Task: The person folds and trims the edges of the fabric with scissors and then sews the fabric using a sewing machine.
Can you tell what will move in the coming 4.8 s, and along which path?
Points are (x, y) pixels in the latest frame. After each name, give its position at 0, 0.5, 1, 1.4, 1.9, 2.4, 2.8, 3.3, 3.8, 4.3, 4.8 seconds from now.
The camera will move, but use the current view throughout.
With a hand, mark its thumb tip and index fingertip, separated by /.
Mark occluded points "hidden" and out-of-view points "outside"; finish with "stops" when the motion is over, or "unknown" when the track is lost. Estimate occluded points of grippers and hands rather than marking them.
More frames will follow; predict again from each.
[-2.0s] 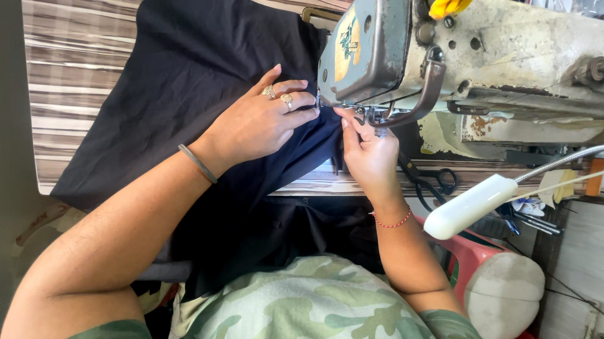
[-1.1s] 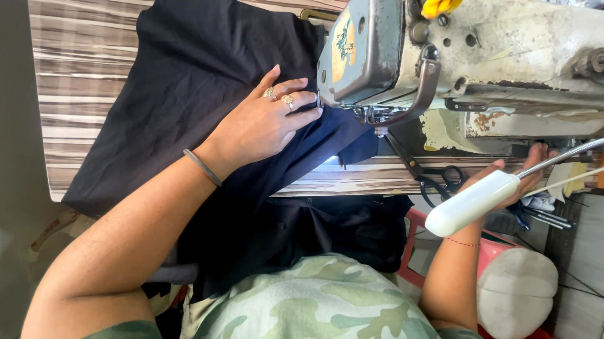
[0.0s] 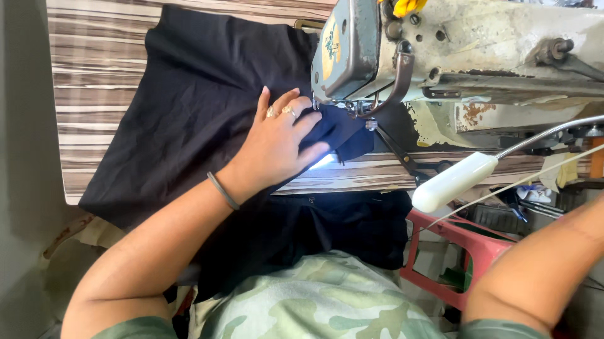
black fabric garment: (217, 127) (217, 138) (215, 180) (252, 197) (251, 208) (257, 213) (257, 216) (263, 222) (268, 227) (272, 215) (271, 218)
black scissors: (412, 167) (412, 167) (412, 167) (422, 190) (376, 140) (392, 183) (394, 185) (393, 197) (382, 187) (448, 177) (399, 189)
left hand: (321, 147)/(319, 118) (300, 154)/(308, 143) (301, 213)/(294, 200) (274, 196)/(224, 144) (276, 150)/(248, 143) (267, 170)/(243, 171) (266, 171)/(248, 169) (270, 181)/(269, 152) (311, 201)/(295, 200) (302, 177)/(286, 177) (306, 177)/(283, 180)

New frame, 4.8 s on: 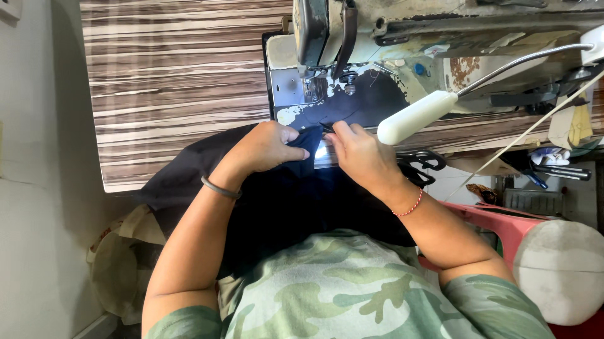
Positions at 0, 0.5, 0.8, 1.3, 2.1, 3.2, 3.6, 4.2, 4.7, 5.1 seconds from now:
black fabric garment: (278, 198) (272, 198) (265, 196) (262, 220) (225, 171) (224, 151) stops
black scissors: (396, 158) (418, 133) (403, 121) stops
left hand: (304, 154)/(283, 158) (302, 143)/(289, 143) (277, 116)/(277, 118) (294, 190)/(284, 169) (139, 71)/(118, 27) (304, 89)/(299, 78) (316, 127)/(308, 126) (291, 100)/(295, 99) (311, 104)/(310, 90) (330, 97)/(323, 73)
right hand: (331, 135)/(338, 134) (356, 98)/(360, 85) (305, 165)/(303, 160) (313, 185)/(316, 194) (326, 169)/(320, 155) unknown

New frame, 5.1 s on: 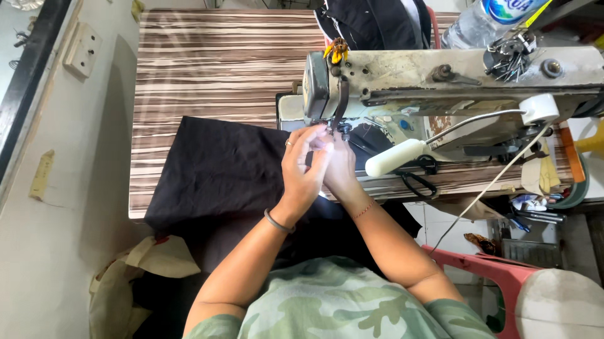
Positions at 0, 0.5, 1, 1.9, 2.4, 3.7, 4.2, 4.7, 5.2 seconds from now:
black fabric garment: (245, 188) (245, 188) (245, 188) (255, 214) (267, 203) (274, 202) (257, 178) (218, 159) (252, 153)
left hand: (329, 146)/(324, 128) (324, 140)/(321, 140) (312, 147)/(315, 151) (212, 167)/(212, 169) (232, 192)/(226, 184) (274, 184)/(252, 151) (285, 145)/(272, 103) (278, 167)/(274, 132) (265, 178)/(270, 146)
right hand: (318, 141)/(323, 129) (318, 139)/(320, 144) (321, 144)/(318, 140) (297, 207)/(297, 202) (313, 248)/(294, 250) (308, 166)/(294, 154) (336, 148)/(331, 143) (321, 175)/(328, 174) (333, 152)/(340, 148)

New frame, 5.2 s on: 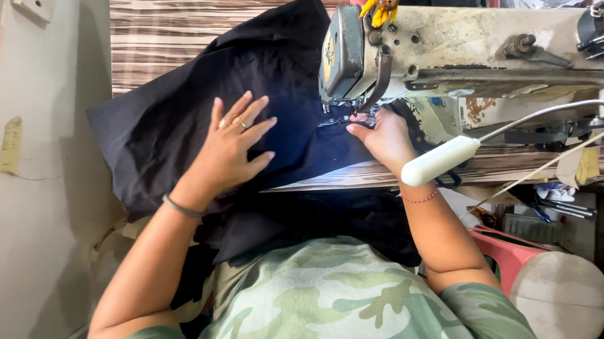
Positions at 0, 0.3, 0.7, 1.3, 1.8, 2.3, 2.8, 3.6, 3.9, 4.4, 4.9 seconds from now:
black fabric garment: (255, 127) (238, 132) (234, 132) (233, 131) (229, 136) (230, 134) (239, 124) (251, 113) (254, 109) (241, 114) (238, 113)
left hand: (271, 160)/(277, 122) (320, 162)/(315, 133) (325, 172)/(317, 136) (336, 168)/(319, 131) (320, 165)/(312, 128) (327, 167)/(319, 129) (327, 167)/(328, 126) (251, 138)/(231, 94) (268, 122)/(254, 90) (326, 166)/(315, 145) (327, 161)/(319, 129)
right hand: (349, 129)/(357, 123) (349, 122)/(356, 120) (345, 119)/(345, 110) (345, 113)/(342, 113) (354, 116)/(343, 115) (362, 118)/(350, 117) (373, 121)/(370, 116) (336, 144)/(329, 126) (333, 143)/(327, 124) (336, 141)/(327, 124) (329, 147)/(324, 126)

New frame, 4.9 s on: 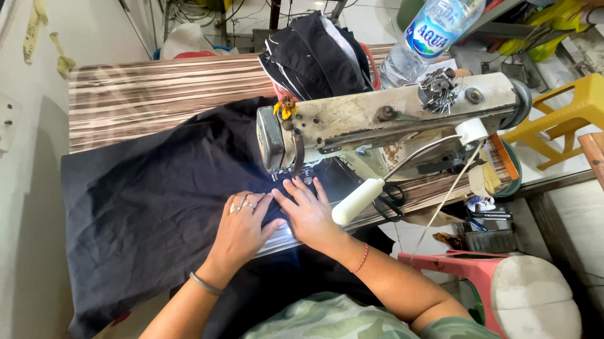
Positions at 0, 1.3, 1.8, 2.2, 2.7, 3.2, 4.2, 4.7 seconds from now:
black fabric garment: (193, 198) (190, 201) (184, 207) (178, 210) (179, 213) (182, 208) (191, 197) (180, 198)
left hand: (283, 222)/(269, 196) (280, 221)/(269, 194) (277, 221)/(268, 196) (270, 228)/(260, 205) (282, 226)/(267, 200) (284, 225)/(268, 198) (280, 220)/(271, 193) (283, 223)/(270, 193)
right hand: (281, 210)/(273, 193) (322, 196)/(319, 182) (304, 197)/(297, 187) (279, 205)/(275, 188) (280, 205)/(274, 189) (284, 202)/(276, 189) (322, 199)/(314, 186) (325, 226)/(317, 215)

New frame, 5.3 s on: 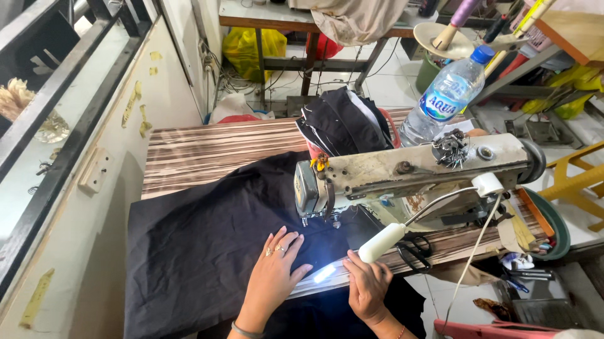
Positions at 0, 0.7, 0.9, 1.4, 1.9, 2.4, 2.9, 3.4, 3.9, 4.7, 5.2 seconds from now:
right hand: (353, 272)/(344, 262) (354, 271)/(344, 261) (354, 271)/(344, 261) (354, 272)/(343, 262) (354, 269)/(344, 262) (350, 251)/(347, 248) (349, 255)/(345, 250) (349, 254)/(343, 251) (347, 251)/(341, 249) (327, 238)/(312, 232) (329, 239)/(314, 234)

